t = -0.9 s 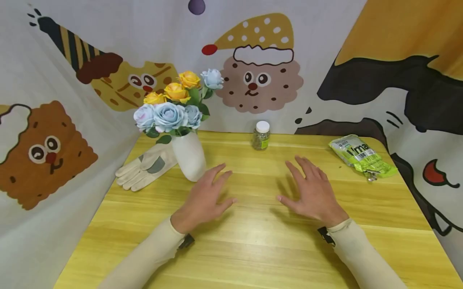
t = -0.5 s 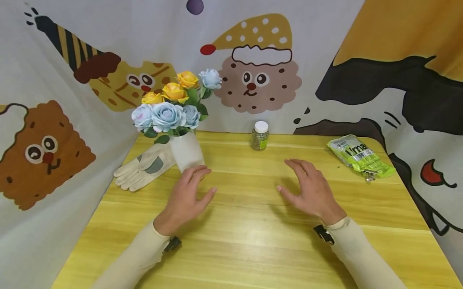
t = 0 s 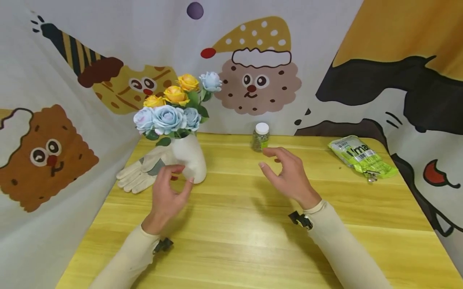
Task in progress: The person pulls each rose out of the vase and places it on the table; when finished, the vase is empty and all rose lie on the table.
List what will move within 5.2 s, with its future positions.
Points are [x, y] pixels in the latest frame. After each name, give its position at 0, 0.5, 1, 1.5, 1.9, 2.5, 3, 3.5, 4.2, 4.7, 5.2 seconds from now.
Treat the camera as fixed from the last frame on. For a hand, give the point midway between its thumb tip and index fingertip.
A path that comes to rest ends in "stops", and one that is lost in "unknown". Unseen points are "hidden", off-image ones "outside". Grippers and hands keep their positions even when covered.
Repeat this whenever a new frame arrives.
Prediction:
light blue rose: [211, 82] [211, 82] [211, 82] [210, 82] [211, 81] [224, 69] [253, 60] [295, 64] [281, 95] [249, 125] [234, 145]
left hand: [187, 174] [172, 162] [177, 155] [185, 154] stops
right hand: [263, 158] [237, 138] [213, 113] [201, 104] [202, 103] [209, 89] [233, 77] [267, 74] [265, 113] [244, 143] [230, 162]

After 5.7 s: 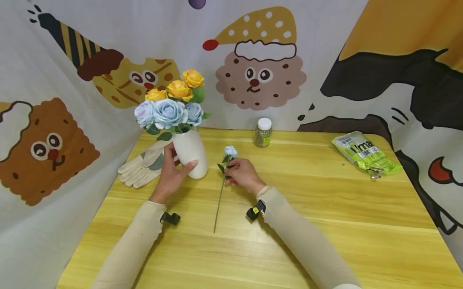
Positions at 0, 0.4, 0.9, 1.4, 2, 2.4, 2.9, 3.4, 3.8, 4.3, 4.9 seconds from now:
light blue rose: [170, 112] [170, 112] [170, 112] [170, 112] [170, 112] [170, 112] [169, 114] [171, 107] [186, 95] [221, 78] [309, 68]
right hand: [227, 169] [226, 170] [229, 165] [223, 154] [201, 139] [187, 131] [181, 131] [179, 127] [186, 117] [202, 104] [258, 97]

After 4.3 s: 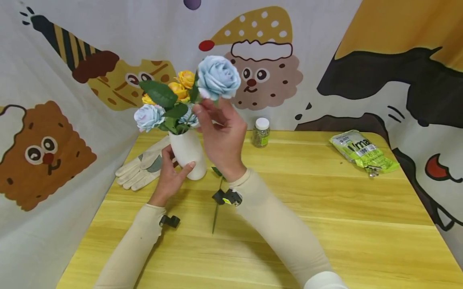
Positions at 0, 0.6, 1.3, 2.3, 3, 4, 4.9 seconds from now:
light blue rose: [218, 78] [305, 68] [274, 94] [246, 149] [237, 154] hidden [239, 153]
right hand: [199, 104] [255, 97] [258, 123] [245, 170] [236, 174] [225, 158] [171, 129]

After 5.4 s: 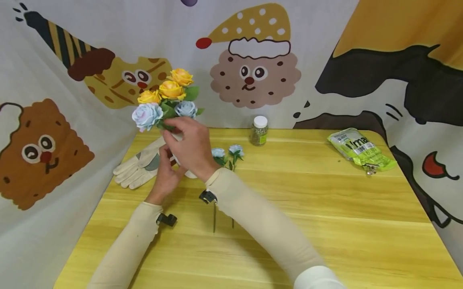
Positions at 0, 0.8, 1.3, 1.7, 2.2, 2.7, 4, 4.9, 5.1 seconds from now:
light blue rose with pink tint: [147, 116] [152, 110] [179, 96] [198, 90] [228, 69] [299, 59] [257, 132] [246, 150] [244, 152]
right hand: [162, 127] [165, 121] [182, 109] [195, 101] [217, 82] [271, 75] [257, 145] [246, 161] [244, 163]

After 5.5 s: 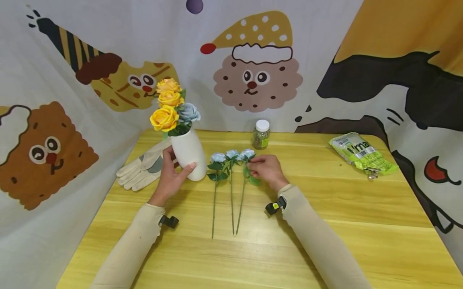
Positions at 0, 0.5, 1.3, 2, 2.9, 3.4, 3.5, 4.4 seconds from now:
yellow rose: [164, 119] [164, 119] [164, 119] [165, 118] [171, 107] [193, 85] [200, 80] [298, 78]
right hand: [249, 164] [247, 155] [212, 133] [177, 131] [179, 123] [189, 104] [195, 99] [272, 93]

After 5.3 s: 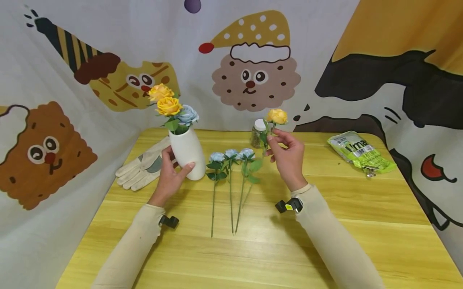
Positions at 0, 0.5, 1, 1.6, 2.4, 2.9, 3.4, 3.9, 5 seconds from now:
yellow rose: [276, 117] [270, 141] [266, 152] [264, 156] stops
right hand: [272, 133] [270, 155] [267, 167] [267, 170] [273, 163] [259, 150] [224, 137] [193, 126] [189, 114]

